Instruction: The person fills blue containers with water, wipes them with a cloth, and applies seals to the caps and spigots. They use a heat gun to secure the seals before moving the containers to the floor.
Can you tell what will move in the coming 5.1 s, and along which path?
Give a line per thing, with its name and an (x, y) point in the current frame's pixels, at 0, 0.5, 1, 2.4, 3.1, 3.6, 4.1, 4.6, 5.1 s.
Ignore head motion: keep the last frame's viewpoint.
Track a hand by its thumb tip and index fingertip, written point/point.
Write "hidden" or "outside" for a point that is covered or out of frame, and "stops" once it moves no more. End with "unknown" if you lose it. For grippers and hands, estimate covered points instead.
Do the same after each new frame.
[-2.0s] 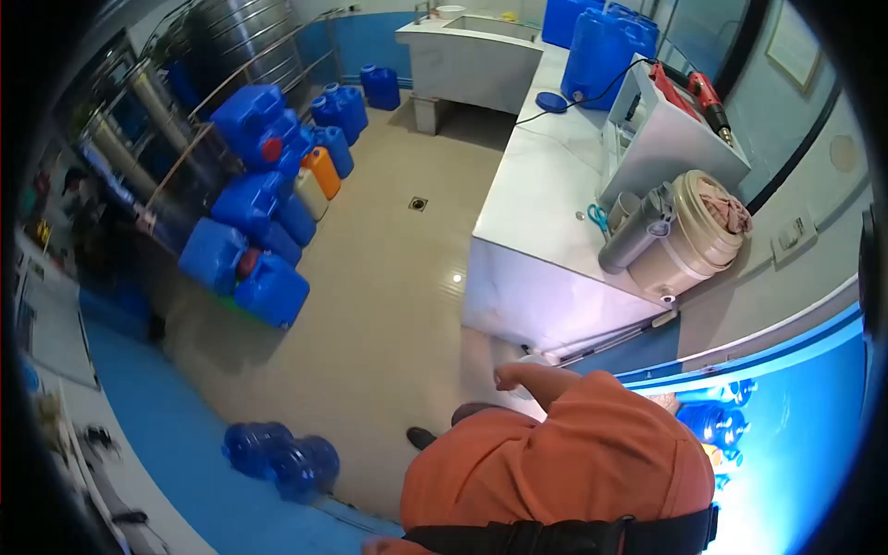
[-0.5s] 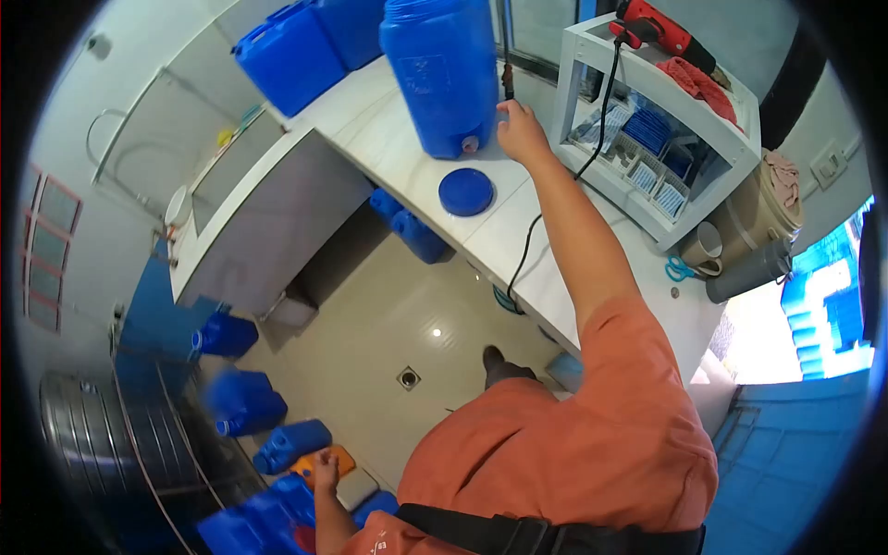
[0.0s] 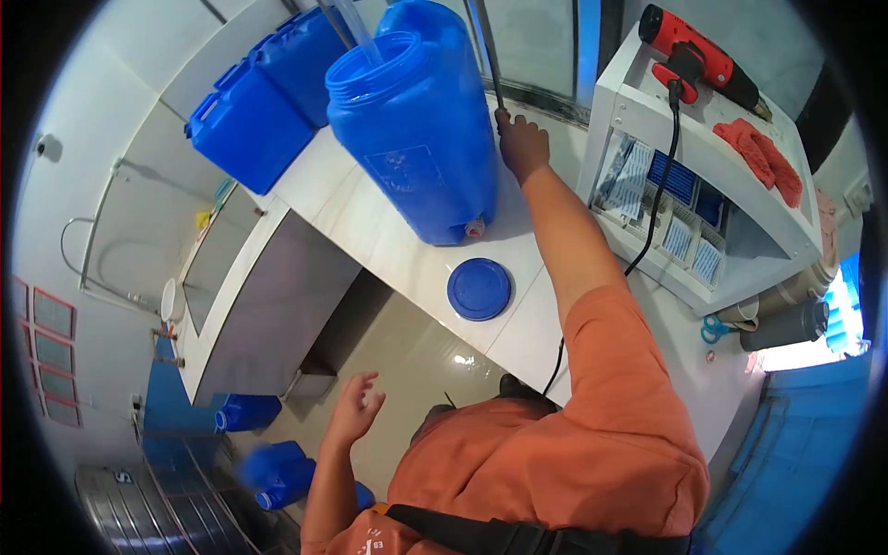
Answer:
round blue lid: (479, 289) (485, 290) (484, 294) (512, 283) (500, 295) (511, 263) (504, 276) (499, 237) (494, 272)
white printed shrink seal band: hidden hidden hidden (551, 260) (531, 254) (510, 259) (447, 301) (459, 277) (452, 239)
left hand: (381, 396)/(373, 377) (469, 308)/(475, 258) (485, 314)/(493, 257) (542, 288)/(535, 288) (519, 253)/(526, 274) (469, 273)/(502, 237) (435, 262)/(490, 246) (423, 219)/(470, 207) (421, 304)/(475, 224)
right hand: (506, 130)/(504, 113) (510, 139)/(512, 121) (642, 201)/(647, 197) (560, 291)/(567, 284) (524, 284)/(536, 290) (552, 294)/(548, 293) (547, 245)/(540, 235) (493, 303)/(553, 241) (518, 291)/(569, 224)

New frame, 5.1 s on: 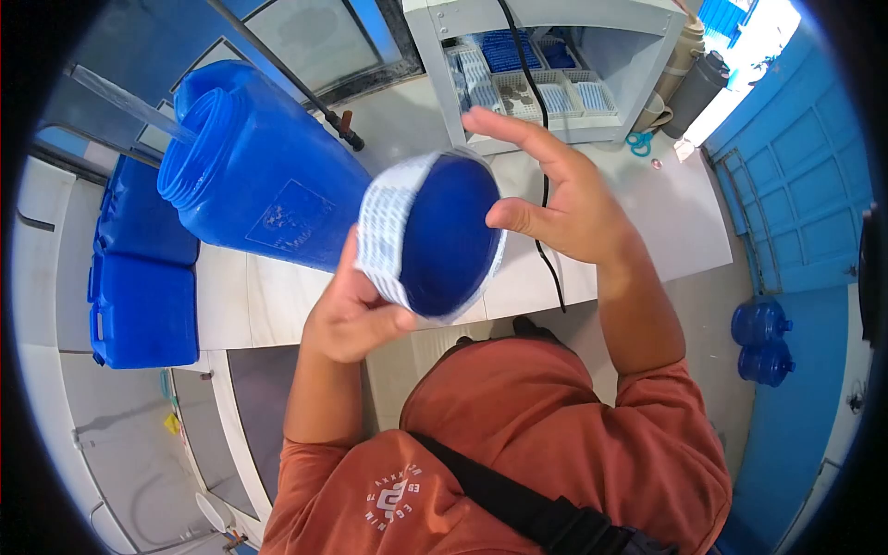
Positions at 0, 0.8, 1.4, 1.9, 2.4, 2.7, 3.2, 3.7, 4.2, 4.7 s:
round blue lid: (441, 236) (407, 270) (339, 216) (364, 130) (412, 128) (391, 140) (375, 198) (353, 139) (362, 111) (447, 218)
white printed shrink seal band: (384, 233) (405, 268) (390, 236) (405, 170) (434, 174) (418, 188) (407, 258) (410, 144) (404, 172) (453, 258)
red and black heat gun: hidden outside hidden (618, 335) (624, 329) (647, 291) (666, 231) (648, 275) (680, 222) (624, 284)
left hand: (410, 316)/(392, 204) (400, 350)/(380, 262) (301, 263)/(340, 191) (284, 185)/(357, 108) (316, 176)/(399, 104) (298, 183)/(376, 114) (260, 204)/(359, 142) (345, 211)/(359, 155) (317, 154)/(348, 116) (428, 224)/(426, 218)
right hand: (487, 222)/(478, 129) outside (754, 29)/outside (623, 368)/(648, 311) (616, 366)/(627, 343) (622, 374)/(621, 331) (667, 363)/(642, 289) (673, 351)/(645, 345) (673, 327)/(669, 315) (644, 333)/(659, 293)

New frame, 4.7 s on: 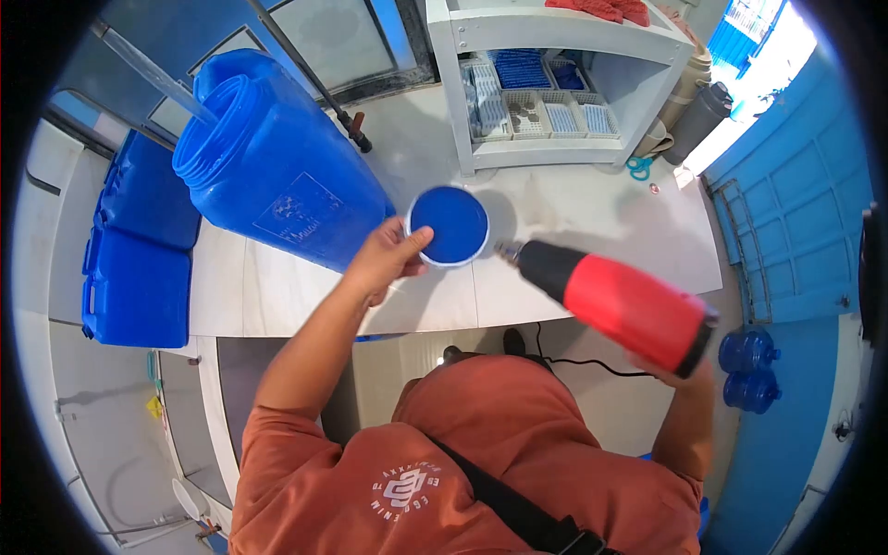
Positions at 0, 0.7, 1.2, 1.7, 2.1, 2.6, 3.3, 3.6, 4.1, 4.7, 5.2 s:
round blue lid: (448, 225) (432, 249) stops
white printed shrink seal band: (450, 265) (464, 285) stops
red and black heat gun: (613, 300) outside outside outside stops
red cloth: (599, 8) (599, 8) (599, 8) outside (275, 117) (279, 98) (284, 77) (286, 95) (218, 188) (343, 224) (339, 173)
open wide-mouth blue water container: (282, 166) (282, 166) (278, 164) (278, 163) (256, 174) (263, 159) (257, 154) (263, 165) (265, 159) (267, 180) (257, 171)
left hand: (430, 229)/(427, 223) (171, 113)/(163, 86) (237, 75)/(216, 82) (235, 73)/(221, 75) (234, 77)/(219, 75) (217, 78)/(222, 67) (231, 90)/(218, 59) (227, 88)/(219, 61) (226, 97)/(235, 72) (230, 92)/(228, 67) (218, 89)/(218, 63)
right hand: (630, 347)/(647, 309) outside/(592, 0) outside outside (274, 114)/(276, 81) (330, 108)/(318, 127) (273, 71)/(263, 77) (285, 94)/(272, 85) (243, 219)/(229, 194) (349, 245)/(318, 248) (320, 209)/(306, 194)

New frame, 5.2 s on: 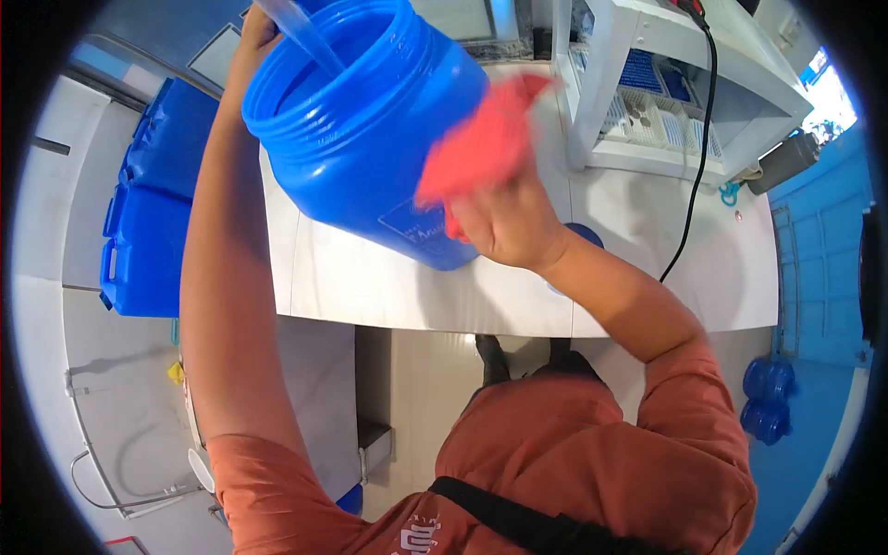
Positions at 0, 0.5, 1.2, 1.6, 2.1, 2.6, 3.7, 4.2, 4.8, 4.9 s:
red cloth: (479, 153) (507, 174) (499, 140) (343, 8) (506, 190) (498, 85) (258, 75) (275, 45) (239, 137) (258, 136)
open wide-mouth blue water container: (368, 132) (378, 129) (379, 122) (374, 119) (388, 131) (329, 145) (327, 129) (331, 126) (352, 131) (348, 132)
left hand: (310, 14)/outside (320, 22)/outside (299, 19)/outside (285, 19)/outside (277, 21)/outside (313, 273)/(291, 226) (252, 67)/(254, 51) (279, 57)/(313, 42) (257, 158)/(244, 112) (257, 132)/(263, 98)
right hand: (461, 199)/(442, 175) (498, 121)/(471, 115) (457, 69)/(437, 93) outside (504, 131)/(476, 129) (510, 114)/(501, 33) (419, 136)/(466, 34) (426, 144)/(469, 35) stops

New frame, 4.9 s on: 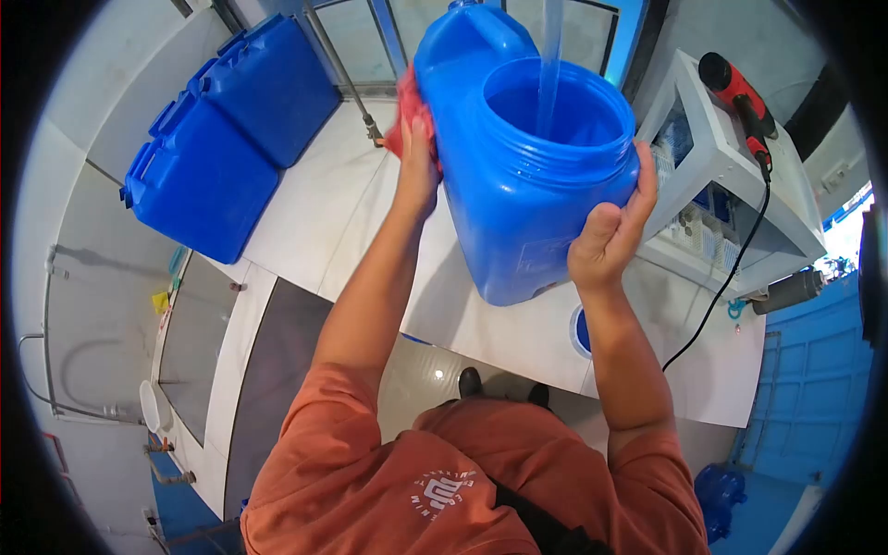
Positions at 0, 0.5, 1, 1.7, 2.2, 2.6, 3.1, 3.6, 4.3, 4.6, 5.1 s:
red cloth: (408, 118) (428, 17) (437, 6) (478, 279) (727, 360) (779, 278) (806, 206) stops
open wide-mouth blue water container: (527, 166) (532, 162) (526, 153) (502, 162) (498, 173) stops
left hand: (426, 117)/(421, 85) (449, 30)/outside outside/(468, 3) (458, 251)/(455, 231) (635, 390)/(659, 338) unknown
right hand: (610, 214)/(644, 146) (612, 214)/(644, 149) (607, 216)/(641, 150) (594, 236)/(645, 176) (685, 383)/(690, 339) unknown

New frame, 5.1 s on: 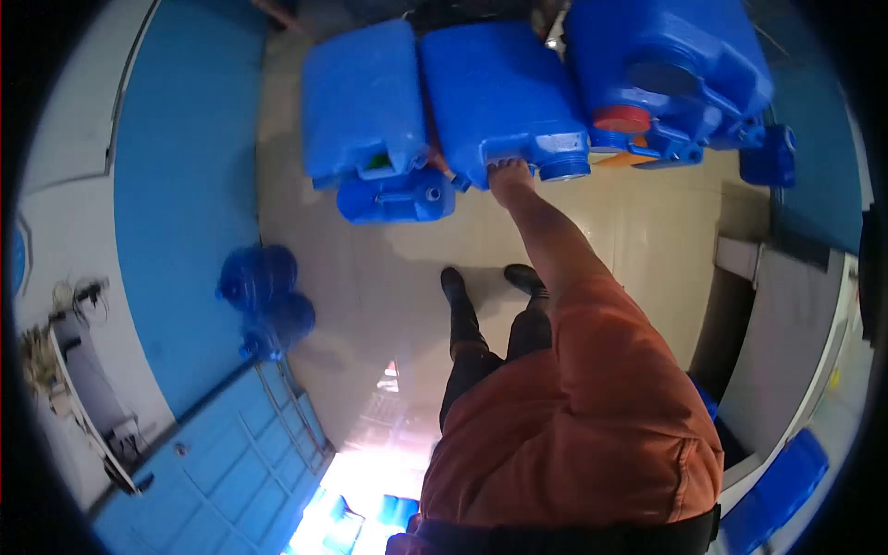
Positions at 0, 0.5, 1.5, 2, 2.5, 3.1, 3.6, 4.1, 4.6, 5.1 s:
capped blue water container: (502, 100) (624, 321) outside outside (722, 554) outside stops
left hand: (437, 498)/(434, 498) (340, 336)/(341, 316) unknown
right hand: (497, 179)/(496, 171) (632, 353)/(635, 339) outside outside outside outside outside outside outside outside

